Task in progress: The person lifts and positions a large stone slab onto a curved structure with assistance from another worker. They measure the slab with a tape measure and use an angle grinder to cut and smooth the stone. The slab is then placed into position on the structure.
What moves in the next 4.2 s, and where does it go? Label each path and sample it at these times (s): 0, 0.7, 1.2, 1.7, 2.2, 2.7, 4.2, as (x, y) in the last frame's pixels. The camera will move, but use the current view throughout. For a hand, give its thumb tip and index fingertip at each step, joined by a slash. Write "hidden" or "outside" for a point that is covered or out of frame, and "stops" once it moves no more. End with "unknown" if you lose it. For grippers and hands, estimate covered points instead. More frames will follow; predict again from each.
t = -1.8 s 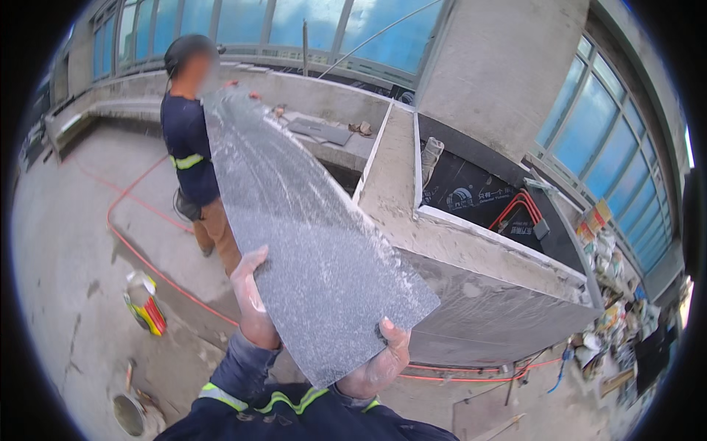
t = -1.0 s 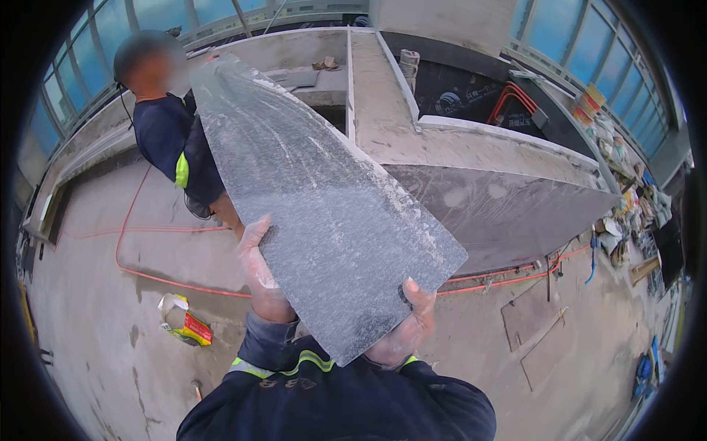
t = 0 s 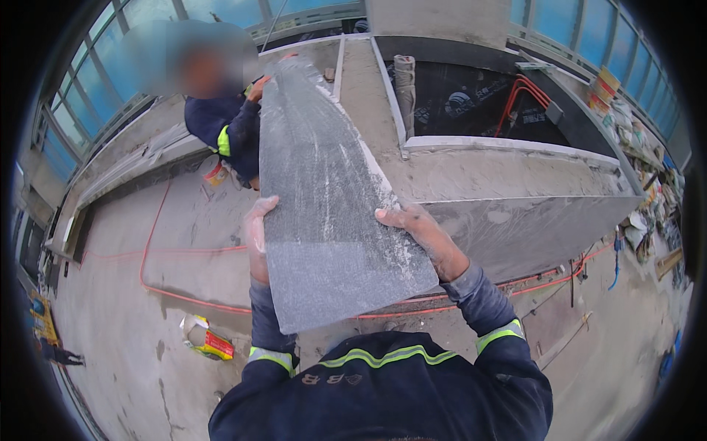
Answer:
long gray stone slab: (324, 190) (324, 151) (328, 143) (330, 135) (335, 139) (336, 143) (327, 133)
left hand: (273, 198)/(292, 187) (288, 162)/(303, 157) (292, 160)/(308, 153) (299, 154)/(311, 150) (306, 150)/(318, 149) (313, 156)/(321, 148) (298, 174)/(312, 165)
right hand: (381, 212)/(370, 218) (368, 185)/(364, 184) (367, 183)/(366, 179) (364, 176)/(366, 172) (375, 170)/(377, 174) (376, 164)/(380, 170) (377, 162)/(374, 163)

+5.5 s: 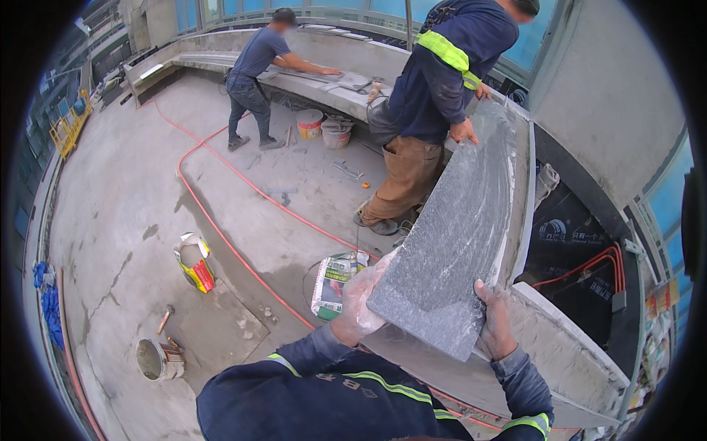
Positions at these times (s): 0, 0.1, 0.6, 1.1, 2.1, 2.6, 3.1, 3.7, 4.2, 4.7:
long gray stone slab: (462, 226) (462, 226) (459, 228) (463, 225) (472, 221) (470, 225) (482, 226) (492, 225) (497, 236) (491, 240)
left hand: (378, 266)/(410, 248) (377, 265)/(410, 248) (379, 263)/(410, 246) (393, 276)/(403, 250) (386, 272)/(405, 249) (399, 277)/(407, 250) (408, 272)/(419, 243) (434, 274)/(445, 257) (429, 272)/(443, 245) (430, 273)/(442, 247)
right hand: (480, 283)/(474, 274) (480, 283)/(474, 273) (479, 282)/(472, 271) (478, 283)/(471, 273) (475, 281)/(468, 271) (480, 278)/(473, 271) (485, 272)/(477, 269) (498, 280)/(490, 275) (500, 288)/(489, 284) (502, 289)/(491, 286)

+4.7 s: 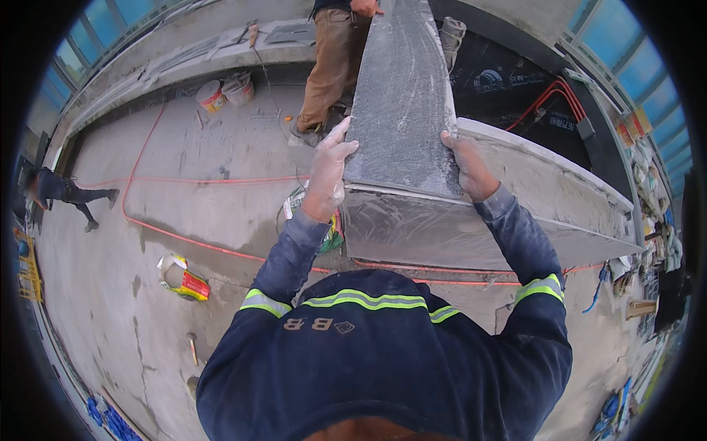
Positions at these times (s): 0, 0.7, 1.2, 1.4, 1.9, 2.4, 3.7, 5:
long gray stone slab: (403, 90) (402, 104) (408, 108) (405, 111) (406, 114) (406, 105) (407, 108) (412, 107)
left hand: (355, 145)/(358, 119) (354, 151)/(353, 124) (354, 150)/(353, 125) (361, 147)/(355, 118) (361, 154)/(356, 119) (359, 159)/(350, 118) (368, 127)/(362, 105) (347, 116)/(344, 98)
right hand: (442, 132)/(431, 135) (446, 134)/(435, 138) (447, 139)/(435, 148) (444, 143)/(434, 153) (445, 145)/(435, 150) (442, 148)/(432, 153) (445, 150)/(437, 152) (465, 159)/(458, 166)

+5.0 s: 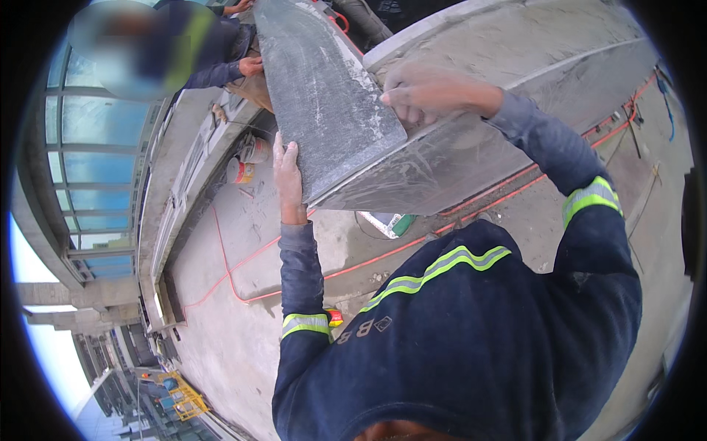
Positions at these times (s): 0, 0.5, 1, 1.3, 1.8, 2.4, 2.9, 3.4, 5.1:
long gray stone slab: (317, 94) (314, 89) (302, 79) (300, 81) (309, 84) (326, 24) (337, 18) (344, 49) (316, 83)
left hand: (289, 142)/(282, 127) (278, 161)/(277, 151) (290, 165)/(279, 154) (288, 171)/(279, 160) (307, 157)/(292, 138) (339, 239)/(350, 225) (376, 256)/(385, 251) (306, 234)/(315, 220) (306, 147)/(288, 135)
right hand: (385, 97)/(395, 103) (522, 40)/(518, 35) (512, 65)/(513, 47) (514, 66)/(515, 50) (496, 32)/(496, 27) (359, 36)/(386, 31) (360, 34)/(386, 32) (369, 47)/(392, 38) (353, 97)/(371, 105)

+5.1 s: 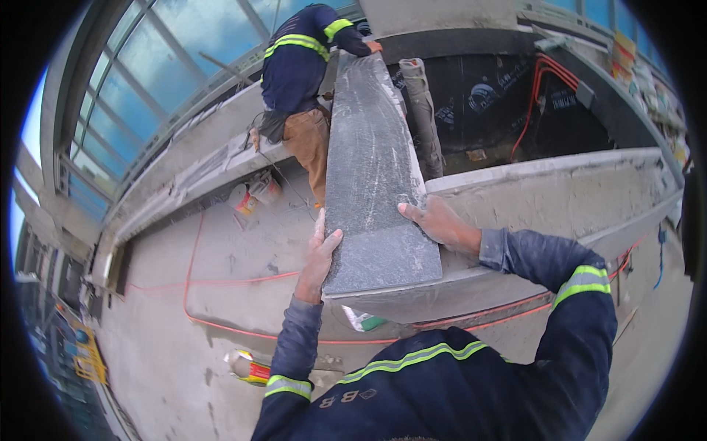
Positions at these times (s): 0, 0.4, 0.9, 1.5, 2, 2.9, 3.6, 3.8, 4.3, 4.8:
long gray stone slab: (373, 176) (366, 170) (376, 160) (357, 138) (347, 150) (400, 172) (373, 169) (363, 167) (343, 156) (333, 151)
left hand: (338, 231)/(324, 208) (346, 228)/(335, 202) (373, 229)/(346, 201) (365, 232)/(343, 204) (354, 239)/(340, 208) (327, 214)/(336, 199) (345, 148)/(326, 141) (348, 160)/(319, 151) (331, 165)/(311, 154) (323, 165)/(305, 154)
right hand: (401, 207)/(409, 218) (417, 193)/(419, 199) (444, 178)/(457, 187) (377, 111)/(392, 105) (360, 122)/(372, 124) (389, 165)/(391, 141) (582, 204)/(589, 188) (587, 212)/(587, 198) (588, 218)/(581, 207) (585, 217)/(575, 211)

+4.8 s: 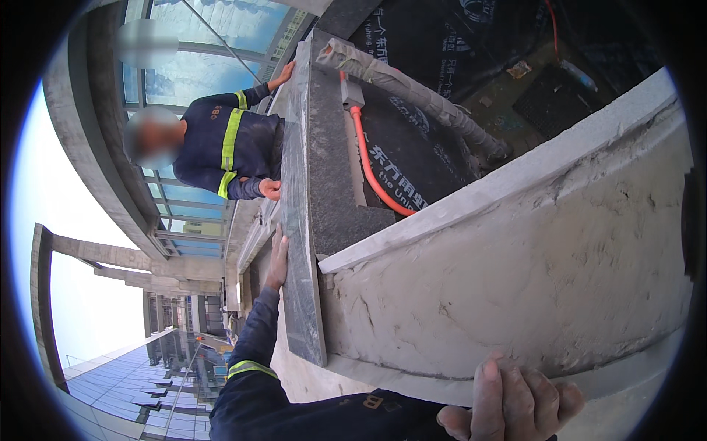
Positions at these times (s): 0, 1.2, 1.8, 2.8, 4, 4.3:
long gray stone slab: (297, 209) (300, 238) (300, 258) (308, 267) (296, 246) (293, 254)
left hand: (285, 237)/(279, 224) (323, 305)/(312, 272) (361, 357)/(368, 349) (406, 332)/(408, 337) (379, 335)/(383, 336) (387, 331)/(391, 332)
right hand: (446, 407)/(484, 356) (566, 299)/(581, 275) (336, 307)/(358, 290) (325, 306)/(337, 274) (330, 300)/(347, 269) (325, 304)/(338, 275)

